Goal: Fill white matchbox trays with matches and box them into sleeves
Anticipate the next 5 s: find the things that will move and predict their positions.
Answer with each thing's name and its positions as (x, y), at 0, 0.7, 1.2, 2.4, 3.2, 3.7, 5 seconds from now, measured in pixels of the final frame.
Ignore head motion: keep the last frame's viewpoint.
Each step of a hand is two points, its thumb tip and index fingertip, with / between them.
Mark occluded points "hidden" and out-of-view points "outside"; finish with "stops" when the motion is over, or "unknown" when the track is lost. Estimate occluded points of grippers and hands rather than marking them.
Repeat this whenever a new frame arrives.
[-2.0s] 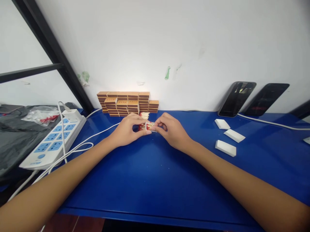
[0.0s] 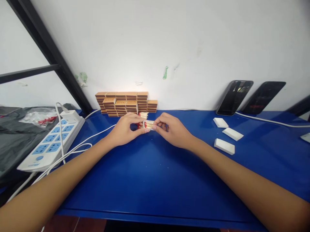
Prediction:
white matchbox tray: (149, 125) (144, 118) (143, 117) (144, 118) (143, 119) (144, 120) (151, 128)
left hand: (150, 131)/(149, 126) (145, 123)/(142, 116) (144, 122)/(142, 116) (145, 123)/(143, 116) (144, 123)/(143, 116) (145, 126)/(145, 118) (151, 135)/(152, 126)
right hand: (154, 127)/(154, 128) (149, 133)/(149, 133) (147, 135)/(148, 136) (152, 127)/(151, 128) (146, 136)/(147, 137) (153, 125)/(153, 127) (154, 126)/(156, 127)

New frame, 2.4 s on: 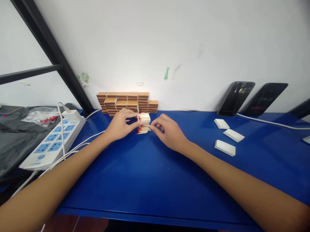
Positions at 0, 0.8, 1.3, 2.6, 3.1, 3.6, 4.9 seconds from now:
white matchbox tray: (144, 118) (144, 119) (145, 121) (151, 128) (145, 119) stops
left hand: (145, 123)/(144, 116) (144, 123)/(144, 116) (146, 126)/(145, 118) (151, 135)/(153, 126) (146, 125)/(144, 117) stops
right hand: (153, 127)/(152, 128) (147, 136)/(147, 137) (154, 126)/(154, 127) (155, 126)/(156, 127) (151, 134)/(153, 134) (149, 136)/(151, 137) (155, 124)/(154, 125)

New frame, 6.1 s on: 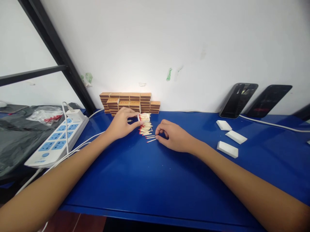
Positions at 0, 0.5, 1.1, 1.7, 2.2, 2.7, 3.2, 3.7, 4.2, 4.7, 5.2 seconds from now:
white matchbox tray: (144, 118) (145, 118) (154, 127) (146, 118) (147, 118) (146, 119) (146, 119) (152, 126) (147, 119) stops
left hand: (145, 123)/(142, 117) (146, 124)/(143, 116) (154, 133)/(155, 125) (147, 123)/(145, 117) (147, 123)/(146, 116) (147, 123)/(145, 117) (147, 123)/(146, 118) (152, 131)/(153, 124) (148, 123)/(148, 117) stops
right hand: (158, 137)/(158, 137) (156, 139)/(157, 141) (159, 125)/(158, 126) (153, 135)/(153, 137) (151, 135)/(151, 136) (152, 135)/(153, 137) (150, 135)/(151, 137) (158, 123)/(157, 125) (156, 127)/(155, 128) (152, 135)/(153, 136) (152, 135)/(151, 135)

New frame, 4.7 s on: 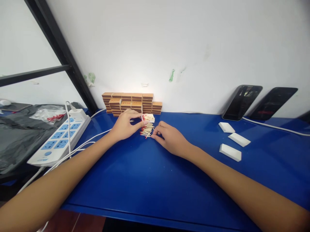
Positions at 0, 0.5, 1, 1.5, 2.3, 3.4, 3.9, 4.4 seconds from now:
white matchbox tray: (149, 119) (148, 118) (149, 118) (148, 119) (155, 127) (165, 147) stops
bunch of red-tipped matches: hidden hidden hidden hidden (156, 127) (165, 147) stops
left hand: (149, 123)/(147, 118) (149, 123)/(147, 118) (149, 123)/(147, 118) (149, 123)/(146, 118) (154, 131)/(155, 125) (165, 159)/(164, 146) stops
right hand: (153, 136)/(154, 137) (154, 136)/(153, 136) (152, 140)/(152, 142) (149, 140)/(151, 142) (163, 124)/(164, 127) (171, 148)/(168, 146) (168, 147)/(169, 146) (172, 145)/(172, 148)

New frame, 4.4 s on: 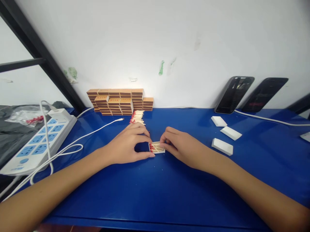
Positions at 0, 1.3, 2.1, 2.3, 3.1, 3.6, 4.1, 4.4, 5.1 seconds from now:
left hand: (155, 157)/(154, 146) (153, 153)/(156, 146) (154, 153)/(156, 146) (154, 154)/(156, 148) (154, 153)/(157, 141) (154, 154)/(158, 139) (153, 153)/(158, 136) (155, 154)/(156, 147) (154, 157)/(155, 141)
right hand: (162, 143)/(163, 146) (159, 146)/(158, 147) (162, 144)/(162, 146) (160, 145)/(159, 144) (160, 144)/(162, 144) (158, 147)/(158, 148) (163, 143)/(163, 145) (166, 142)/(165, 144) (160, 138)/(161, 139)

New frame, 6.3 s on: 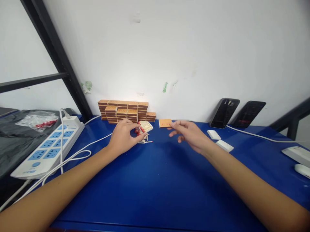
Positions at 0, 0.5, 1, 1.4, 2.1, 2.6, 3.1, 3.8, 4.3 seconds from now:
white matchbox tray: (145, 128) (154, 134) (156, 137) (157, 141) (151, 133) hidden hidden hidden hidden
orange matchbox sleeve: (165, 123) (167, 132) (166, 134) (161, 139) (152, 133) (111, 107) stops
white matchbox tray: (225, 146) (225, 146) (225, 146) (225, 146) (225, 146) (225, 146) (225, 146) (225, 146) (213, 141)
bunch of red-tipped matches: (145, 128) (154, 134) (156, 137) (154, 144) hidden hidden hidden hidden hidden
left hand: (146, 134)/(142, 128) (152, 141)/(149, 133) (154, 144)/(153, 134) (158, 153)/(155, 137) (148, 137)/(149, 128) (118, 112)/(119, 107) (133, 123)/(135, 117) (140, 131)/(139, 130) (139, 131)/(139, 129)
right hand: (169, 123)/(170, 127) (170, 132)/(170, 137) (170, 133)/(168, 129) (165, 139)/(159, 133) (163, 145)/(160, 132) (165, 142)/(160, 134) (172, 135)/(170, 137) unknown

